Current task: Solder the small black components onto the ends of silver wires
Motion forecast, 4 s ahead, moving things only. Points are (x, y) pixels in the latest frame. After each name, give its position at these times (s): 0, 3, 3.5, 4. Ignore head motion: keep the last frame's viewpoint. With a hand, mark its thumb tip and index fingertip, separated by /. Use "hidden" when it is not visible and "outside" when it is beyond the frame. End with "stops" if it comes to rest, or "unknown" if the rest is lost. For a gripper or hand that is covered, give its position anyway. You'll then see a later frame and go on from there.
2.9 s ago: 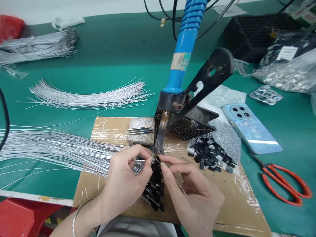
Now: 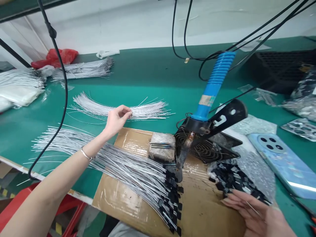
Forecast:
thin solder wire: (253, 209) hidden (199, 226) (201, 224)
silver wire strands: (123, 115) (102, 140) (111, 154) (113, 157)
left hand: (131, 112)/(131, 114) (134, 168)/(128, 174) (142, 184)/(134, 187) (141, 181)/(136, 186)

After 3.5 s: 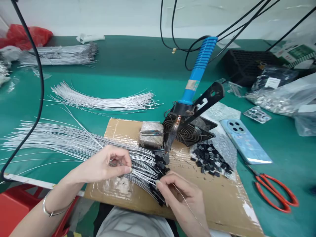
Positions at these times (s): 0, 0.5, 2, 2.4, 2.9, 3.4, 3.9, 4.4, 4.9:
thin solder wire: (183, 197) (184, 195) (185, 185) (186, 184) (187, 186) (187, 187) (187, 188) (188, 188) (190, 186)
silver wire strands: (100, 145) (103, 148) (147, 169) (147, 171) (147, 171) (148, 170) (147, 168) (148, 169) (149, 171)
left hand: (133, 170)/(126, 174) (133, 168)/(128, 173) (155, 169)/(154, 177) (155, 171)/(153, 179) (155, 170)/(154, 178) (156, 168)/(155, 177) (156, 166)/(155, 175) (156, 168)/(157, 178) (157, 170)/(157, 180)
right hand: (159, 180)/(161, 195) (162, 177)/(162, 191) (165, 171)/(159, 171) (166, 171)/(160, 174) (166, 171)/(160, 175) (168, 170)/(159, 173) (165, 172)/(161, 172) (167, 173)/(162, 174) (169, 173)/(167, 180)

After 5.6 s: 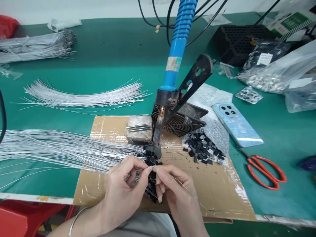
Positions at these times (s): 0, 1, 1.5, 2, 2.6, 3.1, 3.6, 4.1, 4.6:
thin solder wire: (179, 182) (211, 181) (209, 176) (187, 185) (184, 186) (190, 186) (182, 183) (184, 183) (186, 179)
silver wire strands: (137, 170) (137, 165) (137, 165) (138, 167) (138, 166) (138, 163) (138, 159) (138, 155) (138, 152)
small black component: hidden (184, 148) (183, 156) (156, 166) (155, 167) (154, 163) (153, 157) (154, 154) (154, 151)
left hand: (145, 167)/(147, 176) (147, 163)/(149, 167) (147, 163)/(149, 168) (149, 165)/(151, 173) (150, 165)/(152, 174) (151, 163)/(151, 170) (148, 157)/(149, 162) (150, 153)/(149, 158) (150, 150)/(149, 155)
right hand: (158, 170)/(154, 174) (187, 147)/(189, 151) (183, 158)/(186, 157) (161, 164)/(158, 163) (158, 164)/(156, 162) (180, 168)/(171, 154) (175, 167)/(172, 181) (168, 161)/(172, 175) (168, 156)/(173, 171)

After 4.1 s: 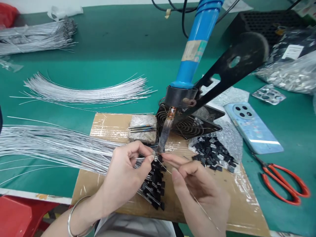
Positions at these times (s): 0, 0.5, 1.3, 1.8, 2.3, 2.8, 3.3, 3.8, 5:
right hand: (173, 168)/(178, 184) (174, 163)/(179, 180) (175, 163)/(179, 181) (173, 165)/(177, 180) (172, 165)/(175, 181) (171, 167)/(174, 181) (170, 167)/(174, 181) (169, 166)/(173, 180) (168, 167)/(172, 179)

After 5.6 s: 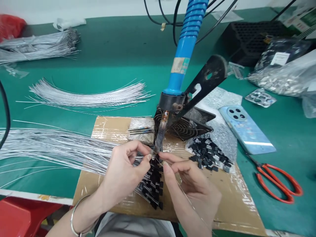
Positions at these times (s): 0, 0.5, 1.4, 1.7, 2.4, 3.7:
thin solder wire: (184, 194) (184, 194) (183, 194) (183, 194) (184, 196) (196, 199)
silver wire strands: (139, 157) (138, 156) (138, 157) (138, 157) (139, 158) (134, 161)
left hand: (151, 156)/(150, 161) (151, 156)/(150, 161) (151, 157)/(150, 162) (151, 157)/(150, 162) (150, 158)/(149, 163) (143, 161)/(143, 165)
right hand: (165, 167)/(167, 178) (164, 167)/(167, 177) (164, 167)/(166, 176) (164, 166)/(166, 176) (163, 166)/(164, 174) (232, 169)/(214, 166)

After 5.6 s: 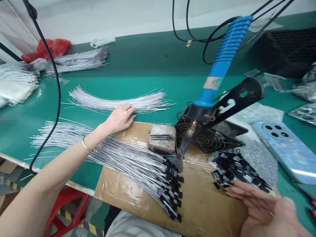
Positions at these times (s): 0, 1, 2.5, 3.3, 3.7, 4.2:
thin solder wire: hidden hidden (207, 196) (203, 205) (205, 203) (207, 201)
silver wire strands: (126, 111) (104, 134) (151, 175) (156, 175) (157, 176) (158, 180)
left hand: (134, 115)/(136, 114) (134, 156)/(129, 160) (169, 181)/(165, 188) (169, 176)/(165, 185) (170, 178)/(164, 186) (168, 181)/(162, 191)

